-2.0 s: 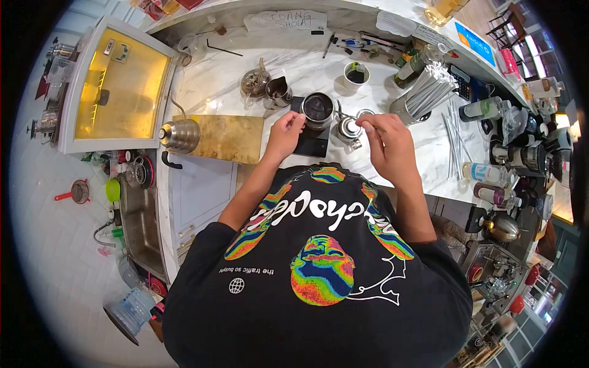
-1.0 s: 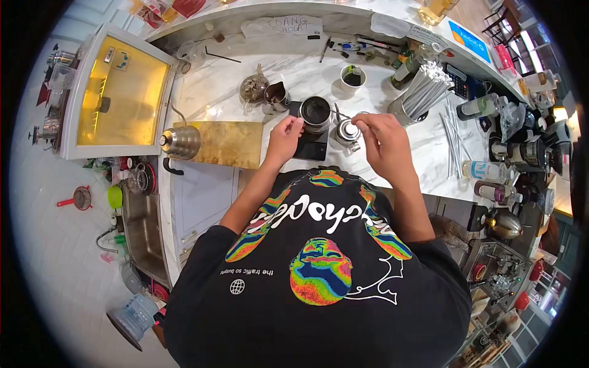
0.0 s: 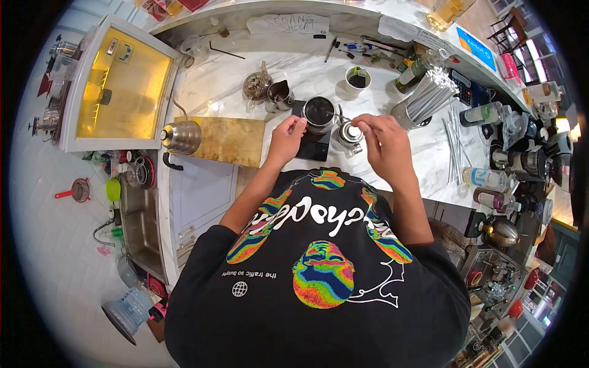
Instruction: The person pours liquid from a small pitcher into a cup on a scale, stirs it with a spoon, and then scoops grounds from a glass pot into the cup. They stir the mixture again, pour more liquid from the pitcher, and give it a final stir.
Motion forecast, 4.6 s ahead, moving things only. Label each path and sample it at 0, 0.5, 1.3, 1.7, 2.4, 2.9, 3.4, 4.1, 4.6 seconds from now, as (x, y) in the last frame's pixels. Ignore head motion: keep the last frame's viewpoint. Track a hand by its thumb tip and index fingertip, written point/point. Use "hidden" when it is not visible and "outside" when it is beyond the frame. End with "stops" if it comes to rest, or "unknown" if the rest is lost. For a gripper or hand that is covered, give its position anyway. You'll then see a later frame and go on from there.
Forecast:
long metal bar spoon: (349, 120) (355, 124) (367, 127) (363, 93) (292, 83) (292, 64) stops
small steel gooseneck pitcher: (350, 134) (350, 134) (350, 134) (350, 134) (350, 134) (350, 134) (350, 134) (349, 132) (368, 129)
left hand: (304, 117)/(305, 124) (304, 117)/(306, 124) (290, 121)/(291, 119) (273, 129)/(275, 129) (264, 123)/(266, 124) (267, 122)/(268, 123) (277, 129)/(279, 131) (287, 133)/(290, 133) (288, 131)/(290, 132)
right hand: (362, 125)/(358, 123) (367, 126)/(363, 124) (396, 136)/(384, 134) (408, 98)/(392, 95) (299, 56)/(300, 64) (314, 63)/(315, 65) (364, 138)/(371, 133) (357, 137)/(346, 149) (379, 132)/(373, 147)

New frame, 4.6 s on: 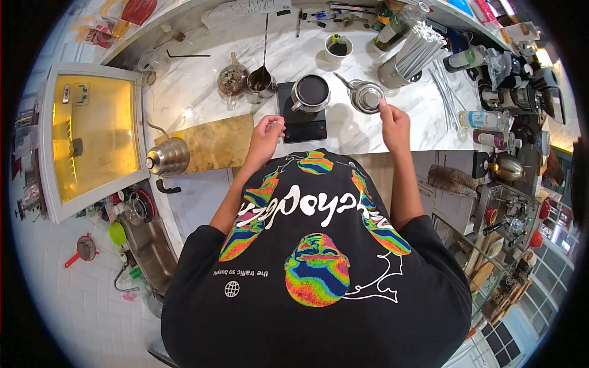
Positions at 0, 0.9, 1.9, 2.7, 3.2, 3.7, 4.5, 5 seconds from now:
small steel gooseneck pitcher: (367, 98) (356, 93) (357, 89) (359, 88) (362, 80) (354, 84) (362, 90) (359, 78)
left hand: (282, 118)/(282, 118) (293, 109)/(291, 103) (298, 109)/(294, 105) (297, 110)/(293, 106) (297, 110)/(294, 107) stops
right hand: (379, 98)/(375, 114) (357, 87)/(387, 103) (362, 75)/(381, 91) (366, 71)/(384, 89) (373, 63)/(388, 84) (360, 67)/(381, 88) (368, 71)/(387, 90) (366, 61)/(384, 80)

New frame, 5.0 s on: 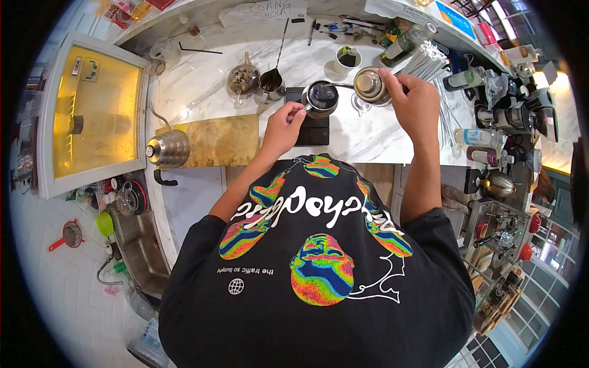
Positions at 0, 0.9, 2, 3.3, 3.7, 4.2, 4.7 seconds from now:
small steel gooseneck pitcher: (372, 86) (371, 87) (371, 97) (366, 94) (370, 95) (367, 107) (349, 91)
left hand: (303, 110)/(303, 108) (307, 106)/(303, 108) (308, 106)/(304, 109) (308, 106)/(305, 110) (307, 106)/(304, 108) (291, 120)/(289, 120) (287, 131)/(285, 131)
right hand: (380, 70)/(393, 89) (379, 72)/(393, 89) (378, 81)/(395, 100) (371, 79)/(388, 100) (382, 78)/(387, 96) (385, 103)/(383, 118) (360, 96)/(355, 107)

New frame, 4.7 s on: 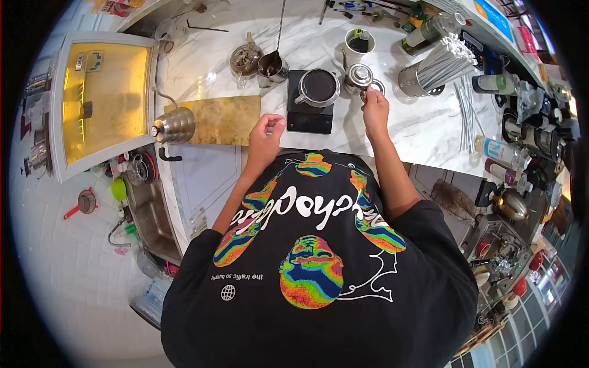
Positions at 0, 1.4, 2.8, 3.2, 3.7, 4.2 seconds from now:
long metal bar spoon: (280, 33) (277, 33) (368, 108) (366, 100) (366, 102) (363, 109)
left hand: (283, 119)/(282, 117) (274, 109)/(274, 107) (297, 91)/(296, 93) (300, 92)/(299, 96) stops
right hand: (370, 86)/(362, 97) (269, 8)/(276, 11) (389, 117)/(379, 113) (387, 107)/(378, 104) (383, 111)/(379, 107) (378, 117)/(374, 114)

